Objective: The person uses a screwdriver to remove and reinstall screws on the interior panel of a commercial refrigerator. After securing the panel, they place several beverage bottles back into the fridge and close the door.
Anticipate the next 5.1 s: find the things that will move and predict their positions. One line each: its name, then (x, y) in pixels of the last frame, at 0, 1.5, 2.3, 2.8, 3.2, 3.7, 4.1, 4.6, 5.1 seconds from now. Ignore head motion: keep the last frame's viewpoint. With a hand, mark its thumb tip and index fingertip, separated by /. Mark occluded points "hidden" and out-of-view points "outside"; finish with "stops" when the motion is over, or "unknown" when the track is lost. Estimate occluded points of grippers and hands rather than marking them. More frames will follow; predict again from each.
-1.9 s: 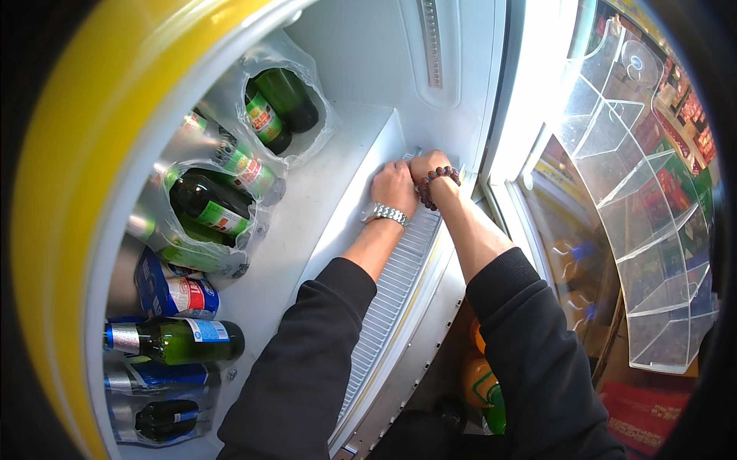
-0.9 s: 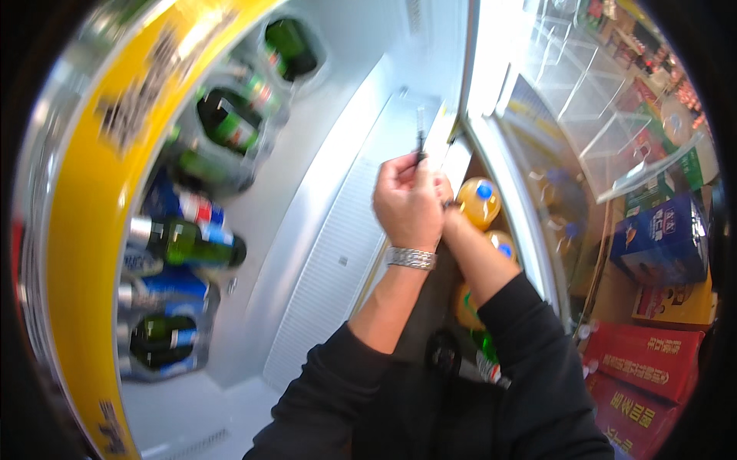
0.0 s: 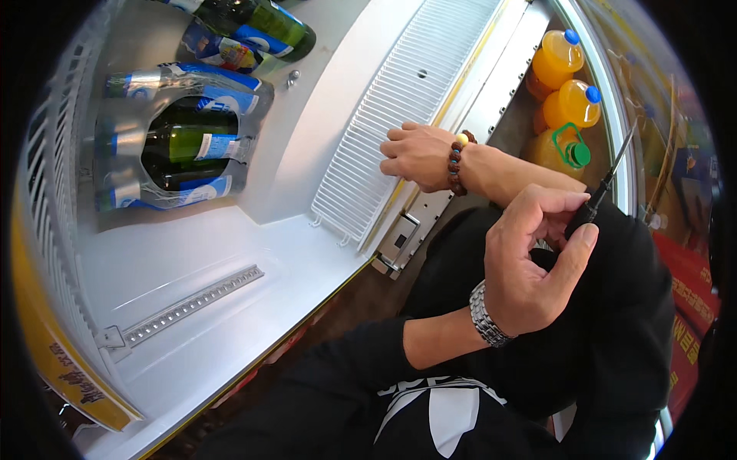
small black-handled screwdriver: (601, 193) (517, 222) (382, 204) (380, 217) (376, 212) (375, 222) (383, 253) (324, 231) (318, 226)
small silver screw: (290, 83) (290, 83) (290, 83) (297, 76) (303, 70) (316, 104) (328, 135) (345, 178) (344, 189)
left hand: (580, 235)/(574, 203) (507, 250)/(501, 230) (392, 218)/(389, 208) (392, 239)/(390, 230) (388, 234)/(386, 225) (388, 246)/(385, 238) (398, 269)/(391, 256) (338, 217)/(346, 216) (338, 196)/(340, 197)
right hand: (413, 176)/(401, 173) (392, 187)/(390, 186) (337, 80)/(329, 79) (315, 74)/(303, 74) (313, 68)/(306, 64) (310, 97)/(318, 85) (329, 178)/(333, 174) (349, 173)/(341, 177) (351, 188)/(342, 186)

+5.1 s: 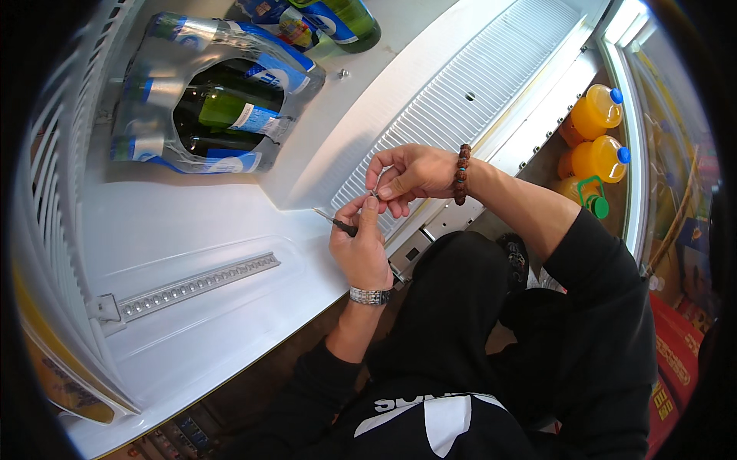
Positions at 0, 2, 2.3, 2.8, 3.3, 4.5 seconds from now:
small black-handled screwdriver: (340, 224) (345, 228) (368, 271) (379, 275) (390, 279) (386, 283)
small silver screw: (374, 193) (368, 213) (367, 218) (364, 225) (362, 232) hidden
left hand: (367, 198)/(367, 199) (359, 211)/(366, 218) (378, 247)/(387, 275) (398, 251)/(388, 236) (395, 261)/(385, 239) (391, 266)/(384, 242)
right hand: (383, 193)/(373, 189) (379, 213)/(373, 209) (377, 209)/(373, 205) (371, 218)/(366, 218) (370, 225)/(363, 231) (357, 236)/(355, 240)

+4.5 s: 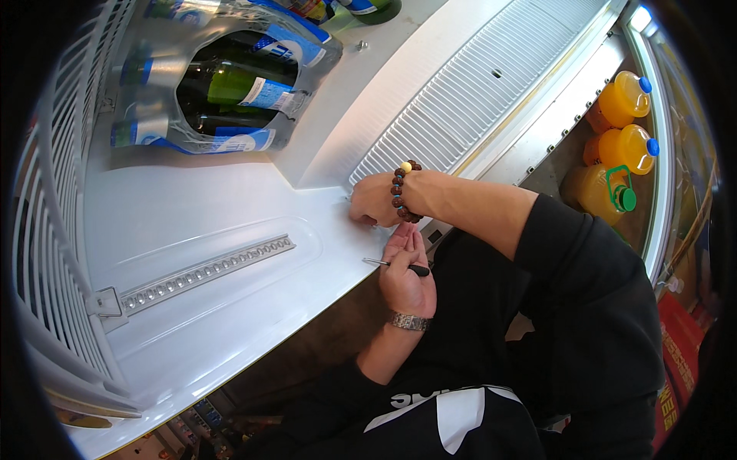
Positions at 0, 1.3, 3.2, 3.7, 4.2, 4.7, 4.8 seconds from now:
small black-handled screwdriver: (407, 267) (404, 266) (406, 198) stops
right hand: (377, 216)/(375, 220) (380, 212)/(376, 212) (429, 190)/(423, 186) (426, 191)/(422, 189) stops

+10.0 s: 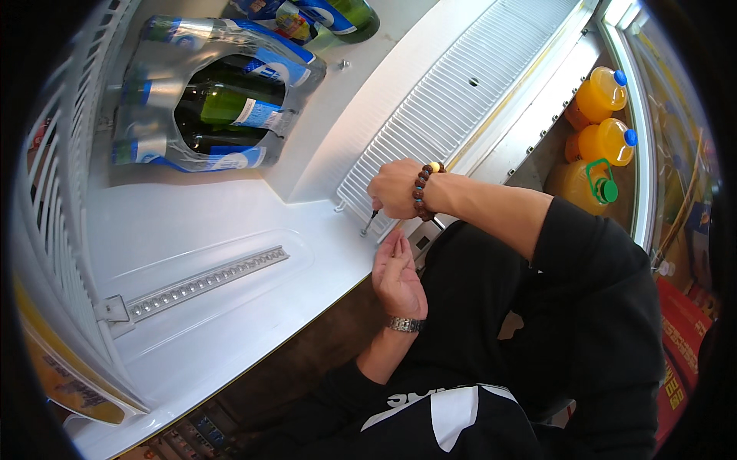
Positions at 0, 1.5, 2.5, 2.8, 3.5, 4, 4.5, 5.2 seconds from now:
small black-handled screwdriver: (374, 213) (373, 216) (373, 213) (371, 214) (370, 224) (409, 132) (472, 137) (469, 137)
right hand: (393, 204)/(391, 204) (389, 212)/(385, 199) (389, 207)/(390, 203) (385, 205)/(382, 202) (393, 211)/(393, 210) (425, 148)/(423, 136) (478, 129)/(480, 129) (480, 133)/(476, 131)

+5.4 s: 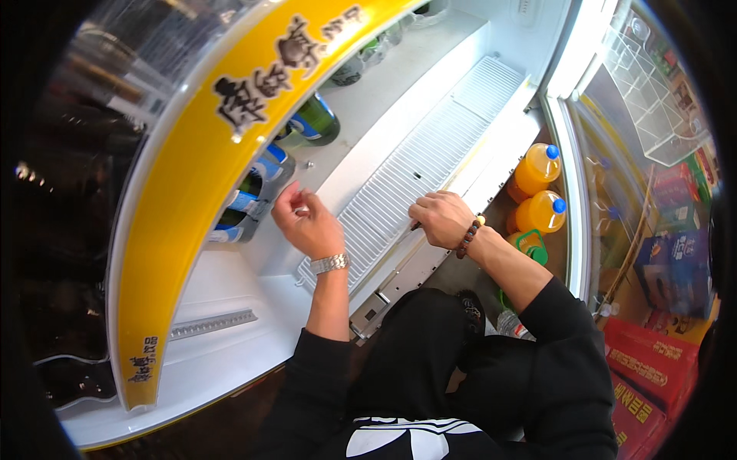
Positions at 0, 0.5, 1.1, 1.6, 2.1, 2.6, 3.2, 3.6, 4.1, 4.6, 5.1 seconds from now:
small black-handled screwdriver: (416, 225) (419, 227) (387, 180) (383, 202) (378, 223) (368, 225) (346, 245) (325, 258) (316, 260) stops
small silver screw: (309, 164) (326, 174) (351, 188) (363, 206) (337, 212) (334, 216) (324, 256) hidden hidden hidden hidden
left hand: (307, 193)/(297, 184) (314, 166)/(309, 161) (344, 190)/(351, 182) (363, 212)/(360, 200) (334, 218)/(333, 207) (331, 224)/(329, 212) (338, 266)/(319, 253) (334, 274)/(309, 269) (329, 272)/(306, 270) (326, 269)/(305, 274) (327, 267)/(305, 277)
right hand: (425, 221)/(423, 219) (425, 221)/(423, 216) (391, 186)/(392, 180) (380, 208)/(382, 202) (388, 231)/(392, 221) (376, 236)/(381, 226) (355, 247)/(347, 239) (338, 257)/(330, 250) (328, 259)/(322, 255) (322, 259)/(320, 253) (327, 262)/(325, 259)

